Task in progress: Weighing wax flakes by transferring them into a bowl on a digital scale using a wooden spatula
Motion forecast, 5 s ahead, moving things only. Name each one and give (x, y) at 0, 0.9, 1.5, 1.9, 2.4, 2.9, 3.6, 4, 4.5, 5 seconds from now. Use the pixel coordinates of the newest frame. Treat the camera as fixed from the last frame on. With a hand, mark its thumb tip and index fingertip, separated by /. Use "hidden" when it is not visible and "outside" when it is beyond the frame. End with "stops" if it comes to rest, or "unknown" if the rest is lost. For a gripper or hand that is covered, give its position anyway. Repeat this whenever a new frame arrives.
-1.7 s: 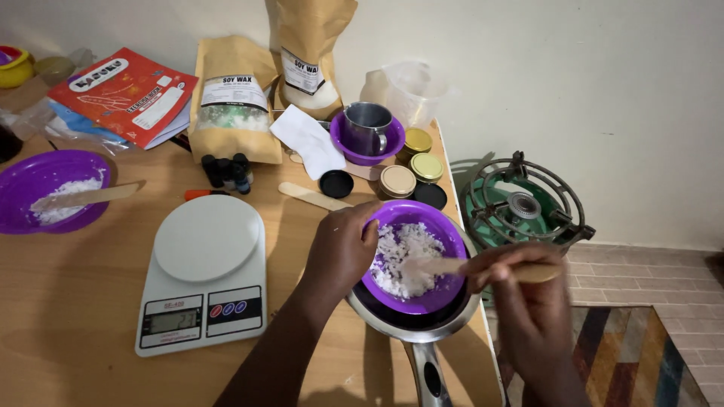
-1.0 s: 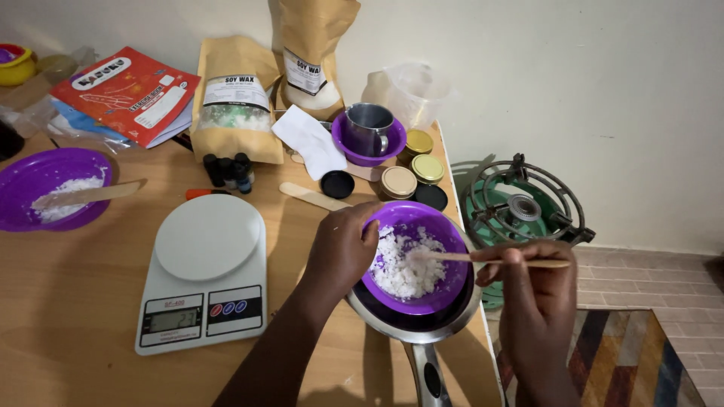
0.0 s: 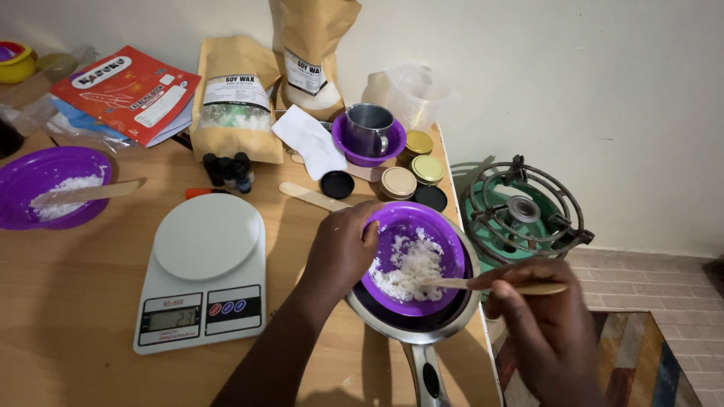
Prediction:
wooden spatula: (492, 286) (471, 277) (452, 297) (449, 284) (461, 301) (472, 277) (445, 294) (478, 260) (439, 286) (459, 306)
right hand: (501, 289)/(508, 284) (474, 273)/(471, 273) (469, 295)/(449, 284) (479, 299)/(452, 297) (482, 303)/(460, 302) (477, 288)/(486, 286) (462, 317)/(427, 289) (493, 266)/(475, 262) (457, 304)/(437, 304) (492, 334)/(463, 328)

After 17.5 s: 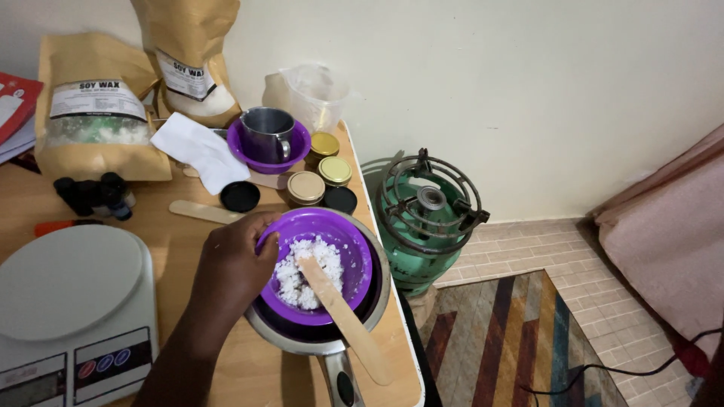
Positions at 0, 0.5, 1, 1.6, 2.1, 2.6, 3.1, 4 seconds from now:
wooden spatula: (344, 319) (344, 319) (344, 319) (344, 319) (344, 319) (344, 319) (344, 319) (343, 289)

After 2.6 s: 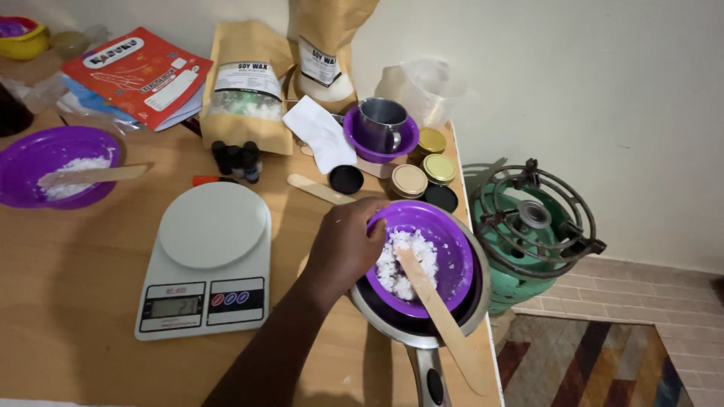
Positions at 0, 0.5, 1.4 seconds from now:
wooden spatula: (442, 320) (442, 320) (456, 296)
left hand: (381, 220)/(391, 202) (386, 223)/(393, 205) (382, 228)/(388, 220)

